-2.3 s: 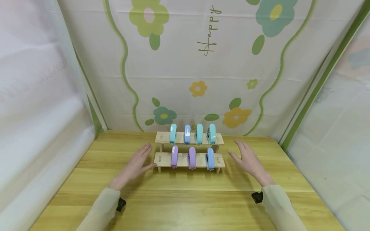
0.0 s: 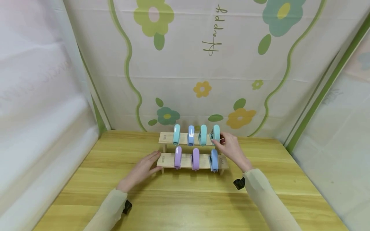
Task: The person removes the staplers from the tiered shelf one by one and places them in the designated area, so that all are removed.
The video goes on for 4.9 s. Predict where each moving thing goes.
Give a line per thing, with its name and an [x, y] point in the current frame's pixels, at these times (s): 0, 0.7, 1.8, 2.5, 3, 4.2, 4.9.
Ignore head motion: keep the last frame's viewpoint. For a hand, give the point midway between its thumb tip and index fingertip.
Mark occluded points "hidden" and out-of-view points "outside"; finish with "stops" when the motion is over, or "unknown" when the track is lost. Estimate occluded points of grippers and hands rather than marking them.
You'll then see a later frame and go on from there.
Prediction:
teal mini stapler: [216, 133] [216, 133] [221, 133] [233, 135] [240, 139] [244, 148] [242, 152]
right hand: [215, 141] [216, 141] [222, 139] [235, 140] [242, 145] [246, 153] [245, 156]

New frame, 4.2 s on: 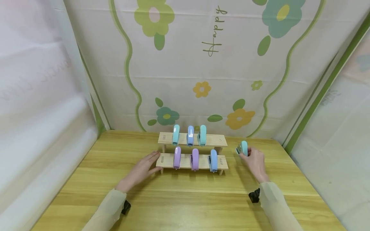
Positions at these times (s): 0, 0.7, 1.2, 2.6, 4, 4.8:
teal mini stapler: [243, 149] [241, 152] [242, 153] stops
right hand: [245, 154] [244, 157] [245, 158] [243, 160] [240, 145] [223, 141]

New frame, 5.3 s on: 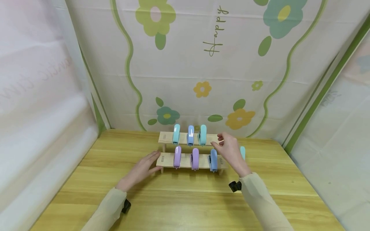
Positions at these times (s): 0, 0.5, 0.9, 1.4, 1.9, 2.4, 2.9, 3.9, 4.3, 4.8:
teal mini stapler: [203, 135] [203, 135] [203, 135] [202, 133] [203, 133] [203, 134] [205, 133] [234, 134] [244, 137] [254, 143]
right hand: [215, 141] [207, 141] [204, 140] [201, 141] [201, 140] [203, 141] [207, 141] [236, 140] [247, 144] [257, 149]

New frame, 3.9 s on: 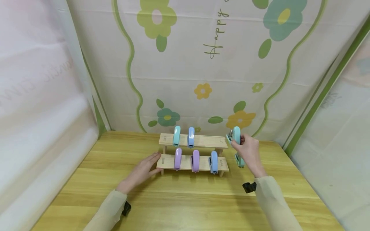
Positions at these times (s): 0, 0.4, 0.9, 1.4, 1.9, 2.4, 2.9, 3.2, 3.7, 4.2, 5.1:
teal mini stapler: [235, 135] [245, 139] [255, 145] [257, 149] [257, 153] [256, 156] [255, 157] stops
right hand: [236, 141] [247, 145] [257, 151] [259, 155] [260, 158] [260, 161] [259, 162] [258, 162] [258, 164] [260, 162] [244, 144]

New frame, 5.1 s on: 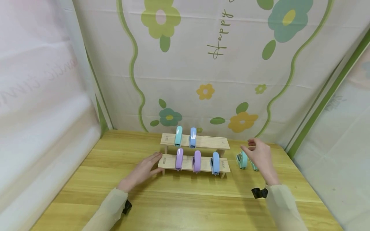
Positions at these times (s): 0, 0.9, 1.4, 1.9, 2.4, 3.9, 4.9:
blue mini stapler: [193, 137] [193, 137] [193, 137] [193, 136] [193, 136] [217, 133] [256, 141]
right hand: [246, 145] [204, 143] [195, 143] [191, 143] [192, 144] [218, 139] [259, 147]

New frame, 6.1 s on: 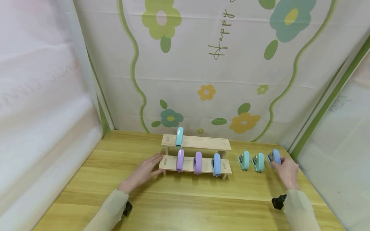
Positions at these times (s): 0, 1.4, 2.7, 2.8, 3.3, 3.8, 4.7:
blue mini stapler: [275, 157] [271, 163] stops
right hand: [279, 163] [277, 168] [279, 156] [276, 154] [251, 145] [220, 140] [188, 141]

